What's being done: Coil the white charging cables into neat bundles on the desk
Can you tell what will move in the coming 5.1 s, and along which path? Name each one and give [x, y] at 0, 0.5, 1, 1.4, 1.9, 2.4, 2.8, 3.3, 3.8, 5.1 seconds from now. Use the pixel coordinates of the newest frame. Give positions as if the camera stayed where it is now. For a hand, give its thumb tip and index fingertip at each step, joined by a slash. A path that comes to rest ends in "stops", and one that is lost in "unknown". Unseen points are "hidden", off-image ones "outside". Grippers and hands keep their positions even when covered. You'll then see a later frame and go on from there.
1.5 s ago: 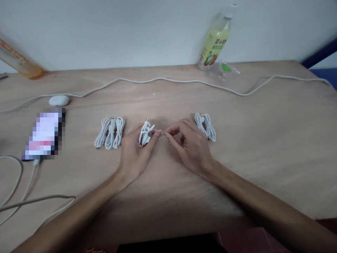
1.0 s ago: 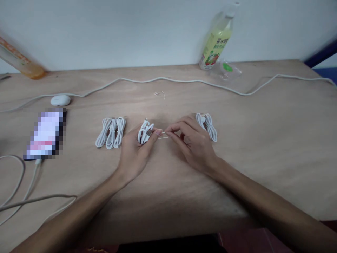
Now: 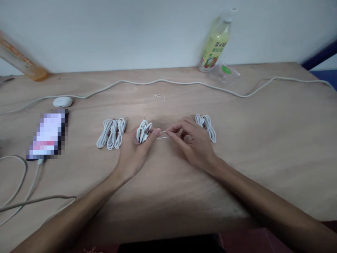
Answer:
white USB charging cable: [144, 131] [137, 129] [139, 131] [142, 132] [144, 133] [143, 133] [144, 133] stops
left hand: [159, 130]/[158, 137] [156, 127]/[155, 133] [158, 128]/[157, 133] [160, 130]/[161, 137] [161, 131]/[160, 137] [160, 130]/[160, 138] [162, 132]/[162, 140] [162, 132]/[160, 142] [164, 134]/[163, 139] [164, 132]/[164, 140]
right hand: [168, 131]/[166, 135] [165, 135]/[164, 136] [161, 139]/[162, 140] [163, 134]/[165, 138] [163, 132]/[165, 138] [163, 134]/[165, 138] [165, 130]/[166, 132] [168, 126]/[168, 131] [172, 125]/[165, 122] [173, 125]/[164, 124]

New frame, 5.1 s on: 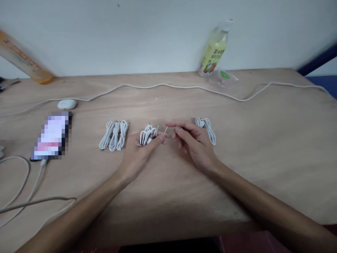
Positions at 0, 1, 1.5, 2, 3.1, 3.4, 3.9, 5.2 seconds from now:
white USB charging cable: [148, 135] [147, 134] [149, 135] [150, 135] [145, 135] [145, 135] [145, 136] [153, 142]
left hand: [165, 134]/[165, 142] [165, 134]/[165, 141] [168, 135]/[166, 143] [168, 135]/[165, 145] [162, 133]/[161, 142] [162, 133]/[160, 144] [162, 133]/[159, 144] [149, 125]/[165, 120]
right hand: [174, 128]/[165, 126] [174, 129]/[164, 126] [172, 129]/[164, 126] [169, 130]/[167, 136] [162, 137]/[167, 142] [161, 137]/[167, 143] [163, 135]/[168, 141] [159, 138]/[163, 147]

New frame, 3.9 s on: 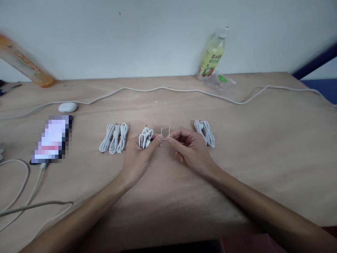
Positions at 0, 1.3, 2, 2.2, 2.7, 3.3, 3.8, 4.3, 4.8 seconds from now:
white USB charging cable: [145, 138] [153, 144] [155, 144] [155, 146] [158, 154] [161, 157] stops
white twist tie: [165, 136] hidden [174, 131] stops
left hand: [162, 136]/[159, 146] [149, 128]/[164, 123] [143, 130]/[152, 130] [149, 133]/[156, 132] [157, 138]/[163, 140] [163, 145]/[158, 146] [164, 145]/[154, 151] [160, 142]/[161, 143] [163, 146]/[160, 147]
right hand: [162, 137]/[167, 143] [159, 141]/[163, 149] [164, 136]/[170, 146] [163, 140]/[166, 150] [163, 144]/[158, 147] [164, 142]/[157, 145] [163, 142]/[157, 149] [163, 142]/[162, 150] [162, 143]/[165, 151]

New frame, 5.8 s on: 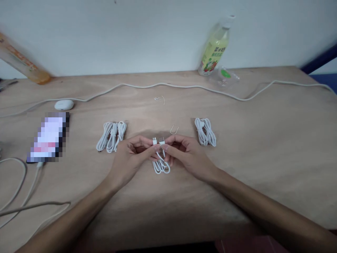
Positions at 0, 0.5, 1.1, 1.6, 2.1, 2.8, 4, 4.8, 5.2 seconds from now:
left hand: [164, 149]/[159, 148] [163, 149]/[159, 149] [164, 148]/[157, 147] [165, 148]/[158, 147] [165, 148]/[158, 148] [166, 149]/[158, 148] [163, 150]/[160, 147] [165, 147]/[169, 147] [160, 144]/[167, 143]

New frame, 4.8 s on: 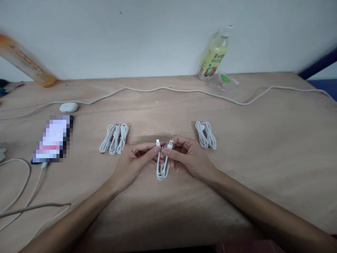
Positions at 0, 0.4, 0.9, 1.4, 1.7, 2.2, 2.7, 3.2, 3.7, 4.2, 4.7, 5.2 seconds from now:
left hand: [167, 149]/[170, 149] [162, 146]/[168, 145] [161, 146]/[166, 146] [162, 147]/[167, 149] [165, 150]/[169, 150] [165, 150]/[169, 151] [164, 151]/[168, 150] [164, 151]/[169, 149] [165, 150]/[169, 150] stops
right hand: [161, 151]/[167, 153] [163, 147]/[162, 155] [162, 146]/[160, 158] [162, 145]/[165, 159] [161, 146]/[164, 159] [161, 147]/[164, 160] [161, 150]/[162, 161] [161, 149]/[162, 161] [161, 149]/[162, 160] [163, 146]/[163, 159] [165, 146]/[165, 160] [164, 146]/[166, 159]

